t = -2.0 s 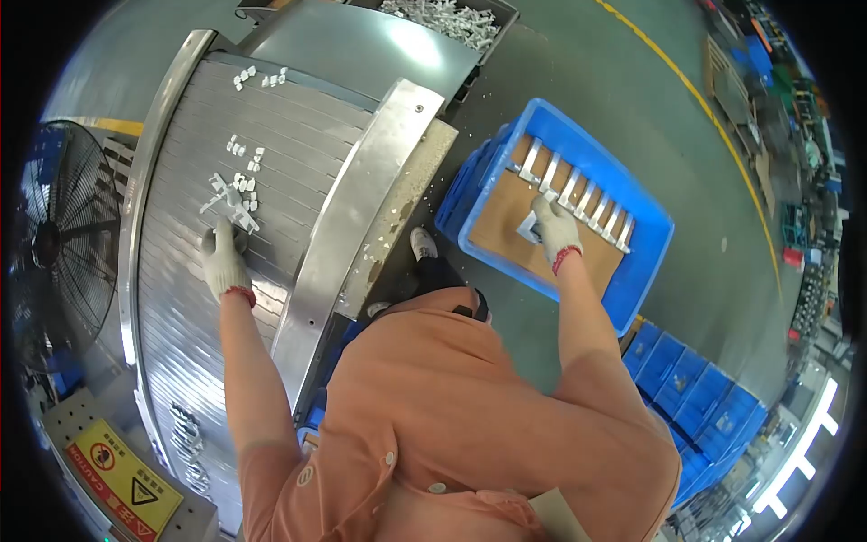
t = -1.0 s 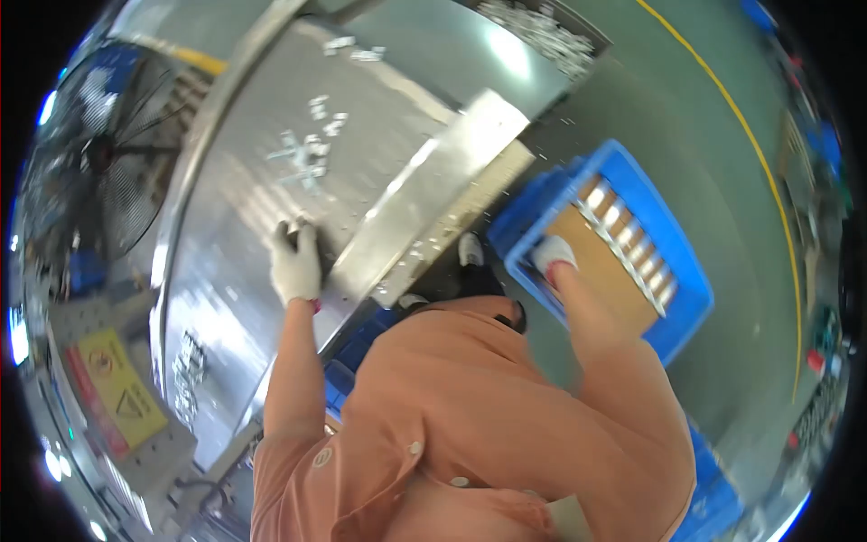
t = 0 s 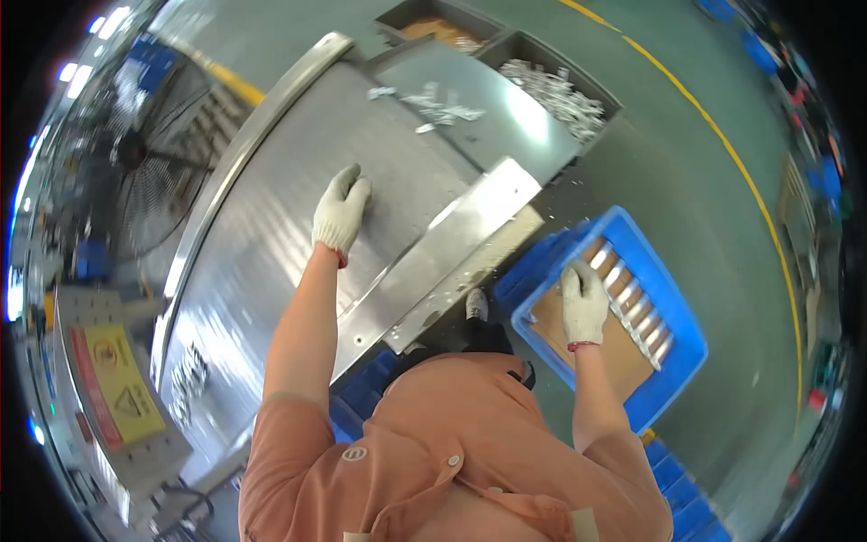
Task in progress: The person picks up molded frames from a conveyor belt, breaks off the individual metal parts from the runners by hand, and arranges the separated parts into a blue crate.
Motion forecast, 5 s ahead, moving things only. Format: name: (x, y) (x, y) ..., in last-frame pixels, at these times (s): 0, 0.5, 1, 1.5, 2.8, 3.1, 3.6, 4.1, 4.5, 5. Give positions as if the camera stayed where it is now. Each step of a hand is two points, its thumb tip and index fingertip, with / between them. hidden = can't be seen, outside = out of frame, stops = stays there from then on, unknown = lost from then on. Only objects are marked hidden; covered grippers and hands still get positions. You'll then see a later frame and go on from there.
molded metal frame with runner: (192, 370) (192, 370) (196, 363) (200, 344) (289, 264) (297, 264) (298, 271) (302, 276) (308, 277) (315, 299)
left hand: (366, 181)/(353, 167) (216, 364)/(215, 373) (196, 372)/(201, 374) (209, 349)/(211, 349) (312, 288)/(302, 278) (253, 285)/(242, 273) (259, 262)/(272, 265) (259, 248)/(285, 259) (276, 259)/(290, 273) (274, 272)/(291, 282)
right hand: (573, 276)/(575, 268) (353, 290)/(352, 275) (355, 285)/(353, 271) (351, 286)/(351, 273) (300, 227)/(326, 223) (297, 241)/(322, 248) (301, 249)/(325, 253) (304, 252)/(329, 258) (307, 252)/(331, 254) (301, 238)/(307, 262)

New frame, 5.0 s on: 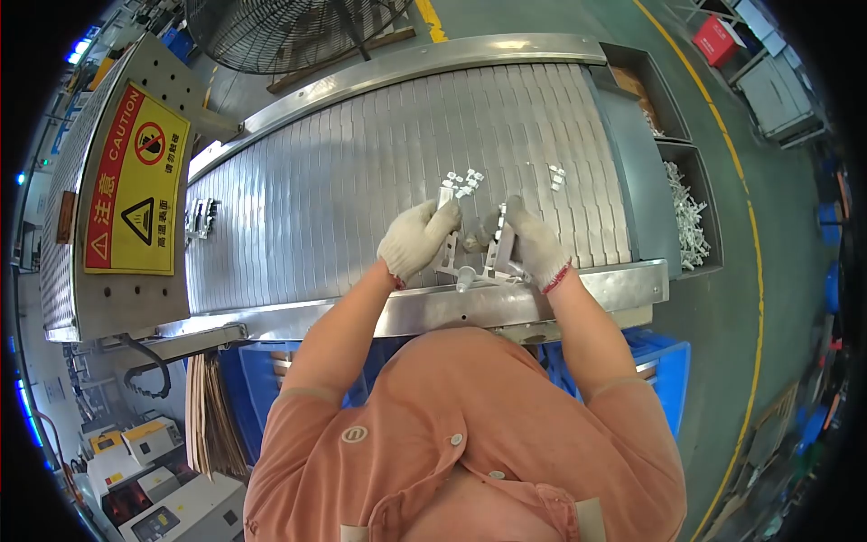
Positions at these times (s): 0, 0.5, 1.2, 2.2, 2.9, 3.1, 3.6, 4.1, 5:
molded metal frame with runner: (470, 262) (484, 264) (478, 279) (453, 224) (406, 295) (408, 295) (421, 285) (404, 308) (509, 279)
L-shaped metal part: hidden hidden (451, 227) (276, 393) (324, 366) (322, 367) (311, 367) (311, 367) hidden
L-shaped metal part: hidden hidden hidden hidden hidden hidden hidden (435, 265) (529, 227)
left hand: (458, 210)/(448, 225) (455, 193)/(455, 221) (479, 229)/(443, 233) (263, 383)/(284, 387) (331, 370)/(335, 371) (328, 368)/(334, 368) (280, 363)/(286, 361) (401, 274)/(398, 280) (511, 252)/(477, 253)
right hand: (506, 201)/(480, 221) (504, 202)/(521, 224) (490, 207)/(507, 227) (385, 176)/(403, 197) (359, 244)/(380, 254) (363, 243)/(386, 250) (400, 231)/(417, 234) (428, 227)/(443, 225) (524, 210)/(537, 226)

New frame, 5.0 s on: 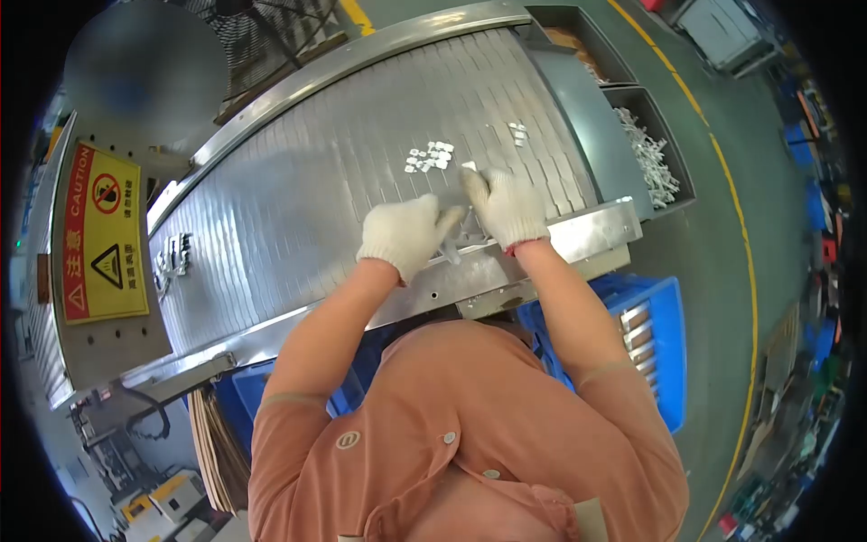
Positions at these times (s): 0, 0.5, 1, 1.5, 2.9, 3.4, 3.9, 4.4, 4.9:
molded metal frame with runner: (458, 241) (432, 278) (346, 183) (523, 141) (607, 62) hidden hidden hidden hidden
L-shaped metal part: (474, 190) (471, 251) (635, 311) (645, 368) (581, 339) hidden hidden hidden hidden
molded metal frame with runner: (176, 257) (176, 257) (176, 257) (176, 257) (176, 257) (176, 257) (176, 257) (182, 249) (194, 229)
left hand: (459, 217)/(428, 227) (441, 261)/(418, 261) (325, 174)/(331, 185) (507, 143)/(503, 148) (525, 186)/(503, 168) (392, 185)/(373, 176) (196, 266)/(191, 281) (174, 253)/(171, 262) (197, 237)/(196, 241)
right hand: (463, 173)/(484, 188) (466, 210)/(466, 245) (668, 295)/(634, 294) (674, 360)/(647, 357) (580, 343)/(580, 346) (611, 333)/(612, 339) (442, 259)/(451, 237) (417, 256)/(416, 237) (405, 253)/(407, 240)

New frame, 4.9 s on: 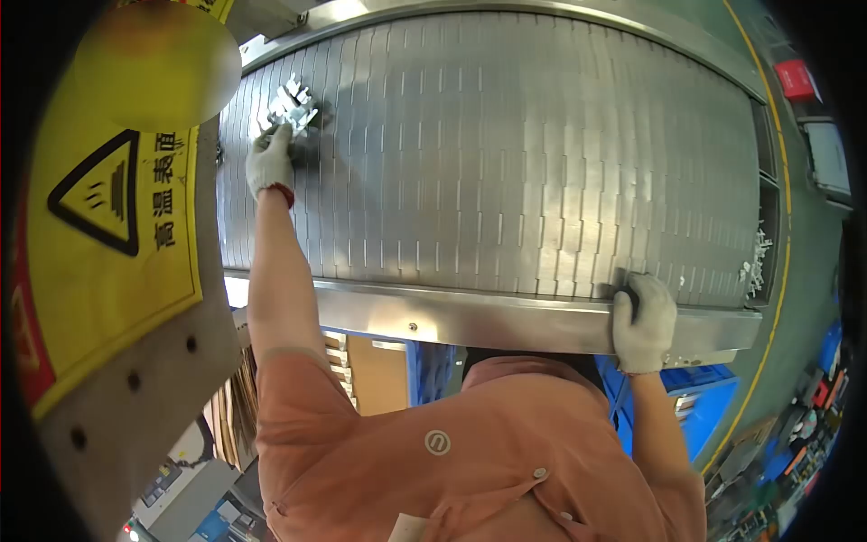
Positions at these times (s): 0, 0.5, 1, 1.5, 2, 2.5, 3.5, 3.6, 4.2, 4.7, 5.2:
molded metal frame with runner: (287, 111) (609, 214) (699, 250) (702, 256) (701, 294) (712, 287) (676, 306) (681, 304) (684, 316) (671, 324) (740, 256)
L-shaped metal part: hidden hidden hidden hidden hidden hidden hidden hidden hidden (694, 279) (327, 369)
left hand: (287, 125)/(282, 128) (618, 259)/(593, 239) (706, 318)/(700, 298) (702, 328)/(702, 303) (733, 264)/(687, 231) (736, 227)/(688, 179) (720, 263)/(682, 255) (722, 265)/(681, 263) (713, 238)/(675, 258) (715, 298)/(674, 278) (306, 358)/(323, 349)
right hand: (625, 294)/(633, 281) (674, 241)/(657, 231) (725, 246)/(692, 251) (724, 254)/(694, 260) (746, 302)/(713, 295) (748, 292)/(724, 282) (727, 251)/(694, 247) (729, 251)/(701, 246) (734, 278)/(716, 283) (717, 269)/(695, 269) (774, 218)/(754, 214)

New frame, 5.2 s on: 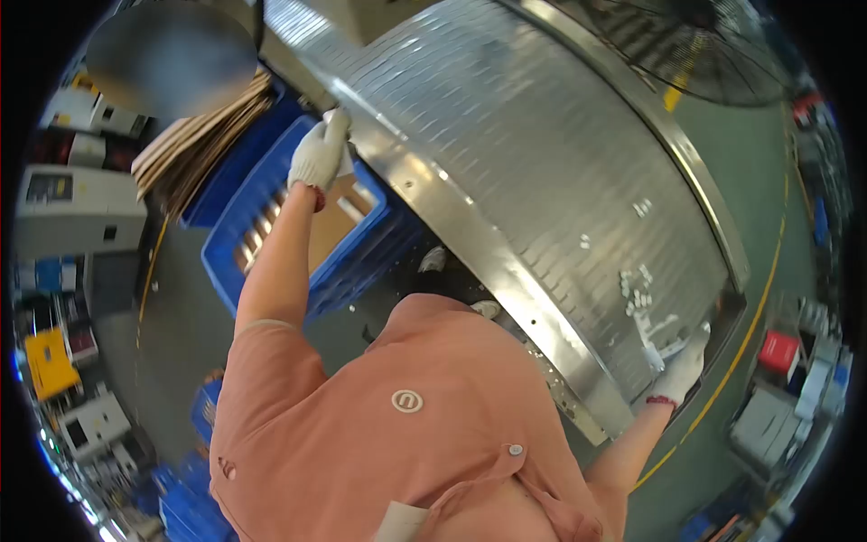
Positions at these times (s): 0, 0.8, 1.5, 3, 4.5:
molded metal frame with runner: (656, 347) (569, 283) (559, 285) (569, 211) (669, 348)
L-shaped metal part: (339, 142) (338, 229) hidden hidden hidden
L-shaped metal part: hidden hidden hidden (624, 446) (495, 448)
left hand: (350, 112)/(344, 135) (343, 227)/(336, 235) (362, 158)/(361, 157) (574, 191)/(553, 194) (652, 333)/(650, 310)
right hand: (700, 327)/(684, 323) (608, 234)/(594, 250) (613, 254)/(606, 261) (650, 455)/(637, 439) (496, 448)/(489, 448)

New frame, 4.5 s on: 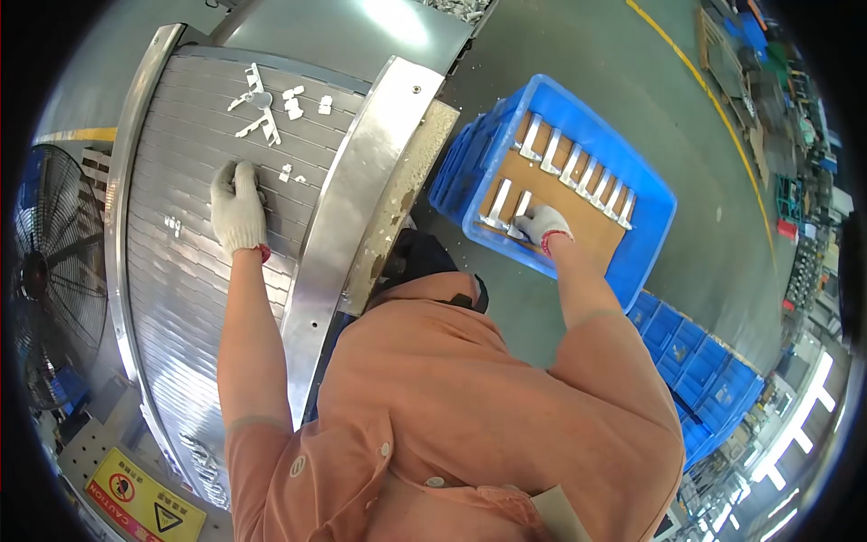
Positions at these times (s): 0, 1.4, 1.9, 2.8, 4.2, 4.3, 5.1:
molded metal frame with runner: (201, 458) (201, 458) (189, 443) (174, 371) (210, 300) (209, 302) (229, 288)
left hand: (247, 163)/(236, 166) (202, 452)/(215, 470) (193, 448)/(199, 454) (200, 375)/(196, 373) (169, 322)/(174, 309) (174, 316)/(198, 307) (166, 289)/(200, 268)
right hand: (517, 219)/(523, 220) (288, 315)/(278, 303) (287, 315)/(283, 294) (230, 319)/(236, 296) (204, 275)/(238, 266) (203, 279)/(235, 268) (223, 259)/(257, 247)

